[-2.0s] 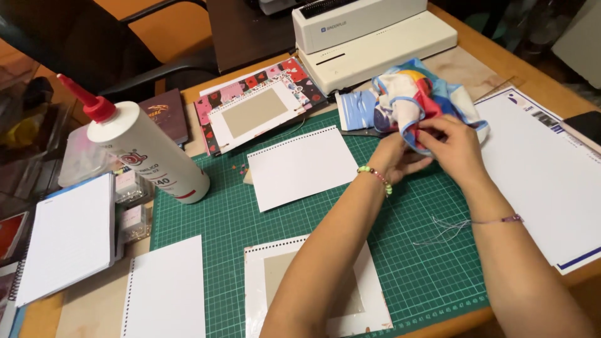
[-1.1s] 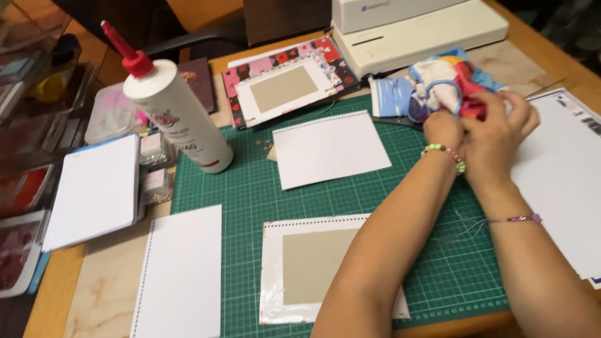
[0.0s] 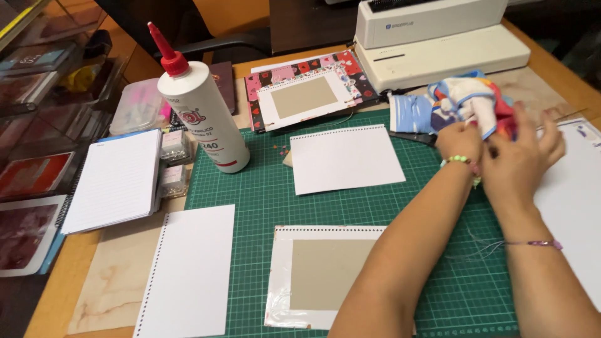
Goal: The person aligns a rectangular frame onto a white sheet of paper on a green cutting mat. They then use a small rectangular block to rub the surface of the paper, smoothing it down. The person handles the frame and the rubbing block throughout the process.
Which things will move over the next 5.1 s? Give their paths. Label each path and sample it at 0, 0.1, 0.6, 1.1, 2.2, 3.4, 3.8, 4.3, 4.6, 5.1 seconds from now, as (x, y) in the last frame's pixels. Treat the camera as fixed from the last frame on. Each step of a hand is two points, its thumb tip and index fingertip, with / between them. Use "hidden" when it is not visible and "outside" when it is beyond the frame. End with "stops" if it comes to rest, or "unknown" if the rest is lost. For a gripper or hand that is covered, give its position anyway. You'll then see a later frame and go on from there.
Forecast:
colorful cloth with blue trim: (471, 105) (479, 105) (482, 122) stops
white hole-punched paper sheet: (346, 159) (346, 159) (346, 159) (346, 159) (361, 160) (353, 267) (354, 263) stops
white-framed cover board with gray center: (333, 275) (333, 275) (333, 275) (355, 274) (335, 295) stops
left hand: (473, 123)/(474, 137) (478, 122)/(480, 130) (408, 150)/(386, 172) (365, 320)/(363, 275) (298, 167)/(288, 150) (285, 261)/(276, 287) (288, 262)/(277, 288) (291, 263)/(281, 287) (290, 261)/(280, 289) (293, 260)/(292, 241)
right hand: (484, 139)/(491, 142) (497, 135)/(499, 130) (468, 150)/(464, 134) (426, 178)/(422, 156) (396, 145)/(401, 125) (412, 247)/(415, 220) (412, 245)/(407, 234) (416, 244)/(414, 233) (413, 242)/(415, 227) (413, 241)/(415, 227)

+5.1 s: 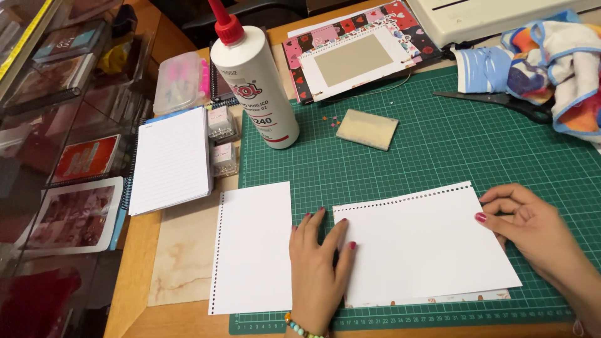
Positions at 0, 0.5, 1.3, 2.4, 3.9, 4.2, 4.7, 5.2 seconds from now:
white hole-punched paper sheet: (421, 245) (419, 246) (416, 248) (414, 250) (412, 248) (412, 248) (412, 252) (410, 235)
left hand: (350, 242)/(346, 222) (359, 246)/(343, 215) (355, 246)/(343, 215) (403, 295)/(385, 235) (406, 300)/(401, 252) (408, 300)/(402, 252) (408, 302)/(401, 253) (411, 290)/(405, 240)
right hand: (479, 219)/(481, 203) (477, 222)/(477, 208) (474, 224)/(469, 212) (473, 233)/(464, 212) (444, 274)/(437, 224) (446, 275)/(438, 224) (448, 277)/(437, 225) (447, 256)/(431, 209)

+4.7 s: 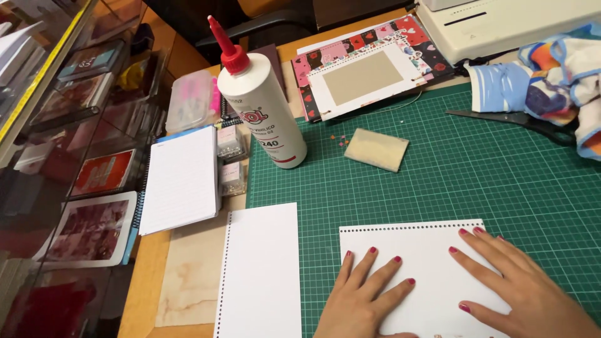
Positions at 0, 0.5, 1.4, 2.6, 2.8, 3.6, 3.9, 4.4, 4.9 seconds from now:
white hole-punched paper sheet: (423, 282) (421, 262) (423, 253) stops
small beige rubbing block: (377, 149) (377, 149) (377, 149) (347, 200) (337, 182) (430, 185) (444, 180) (432, 173) (436, 173)
left hand: (417, 337)/(411, 281) (422, 323)/(415, 268) (432, 283)/(423, 239) (433, 282)/(431, 246) stops
right hand: (463, 307)/(450, 251) (461, 285)/(444, 235) (408, 194)/(401, 164) (360, 207)/(348, 188) (347, 190)/(343, 172) (431, 200)/(436, 177) (447, 193)/(443, 167) (430, 188)/(433, 165) (435, 187)/(442, 165)

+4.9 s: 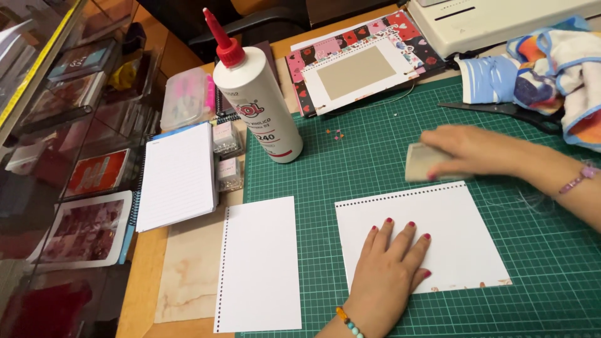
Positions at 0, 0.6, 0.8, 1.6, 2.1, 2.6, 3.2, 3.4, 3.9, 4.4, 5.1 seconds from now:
small beige rubbing block: (429, 163) (374, 175) (358, 186) (391, 140) (411, 159) (427, 153) (368, 212) (371, 219) (355, 233) (352, 238) (360, 195)
left hand: (429, 271)/(427, 237) (428, 270)/(426, 236) (429, 268)/(426, 235) (428, 269)/(426, 235) (427, 268)/(424, 235) (392, 255)/(389, 217) (442, 292)/(424, 253) (439, 288)/(425, 253) (438, 288)/(428, 251) stops
right hand: (429, 177)/(435, 156) (377, 191)/(376, 166) (359, 199)/(363, 177) (376, 117)/(357, 141) (419, 160)/(366, 129) (432, 163)/(421, 150) (391, 214)/(366, 212) (375, 224)/(367, 220) (364, 235)/(351, 234) (369, 234)/(353, 240) (366, 197)/(360, 192)

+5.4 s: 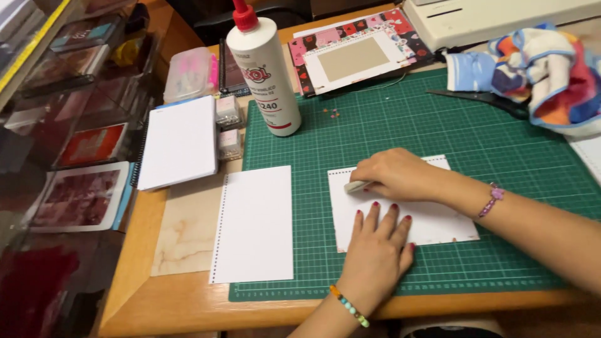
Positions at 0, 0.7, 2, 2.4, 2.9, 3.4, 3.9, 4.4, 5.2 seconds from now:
small beige rubbing block: (360, 185) (362, 183) (384, 186) (384, 186) (384, 185) (385, 171) (396, 182) (413, 186) (415, 156)
left hand: (413, 245)/(408, 217) (438, 247)/(410, 215) (415, 231)/(408, 234) (428, 254)/(416, 215) (423, 241)/(417, 215) (420, 231)/(411, 219) (422, 236)/(412, 214) (425, 239)/(412, 212) (431, 240)/(411, 212)
right hand: (368, 189)/(354, 184) (377, 186)/(370, 183) (399, 192)/(382, 188) (397, 192)/(375, 187) (401, 191)/(380, 185) (400, 179)/(383, 168) (409, 188)/(393, 181) (423, 194)/(407, 187) (425, 162)/(410, 152)

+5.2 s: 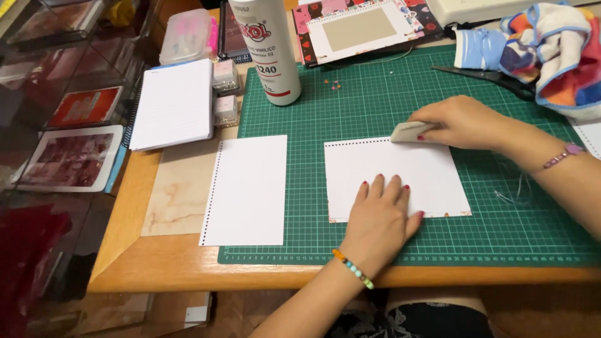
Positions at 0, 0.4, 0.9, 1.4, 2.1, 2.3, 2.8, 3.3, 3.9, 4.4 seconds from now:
small beige rubbing block: (413, 132) (414, 159) (420, 176) (398, 161) (420, 181) (427, 203) (429, 186) (438, 137) (455, 120) (371, 164)
left hand: (422, 214)/(404, 187) (436, 231)/(411, 195) (374, 192)/(373, 174) (377, 154)/(394, 139) (376, 152)/(393, 138) (377, 151)/(394, 137) (376, 152)/(393, 137) (377, 153)/(396, 140) (411, 204)/(427, 155) (370, 142)/(383, 117)
right hand: (423, 139)/(409, 128) (427, 166)/(410, 157) (434, 186)/(415, 177) (416, 163)/(396, 157) (440, 187)/(417, 177) (445, 210)/(420, 198) (441, 196)/(424, 183) (452, 148)/(438, 133) (457, 124)/(449, 114) (386, 168)/(368, 165)

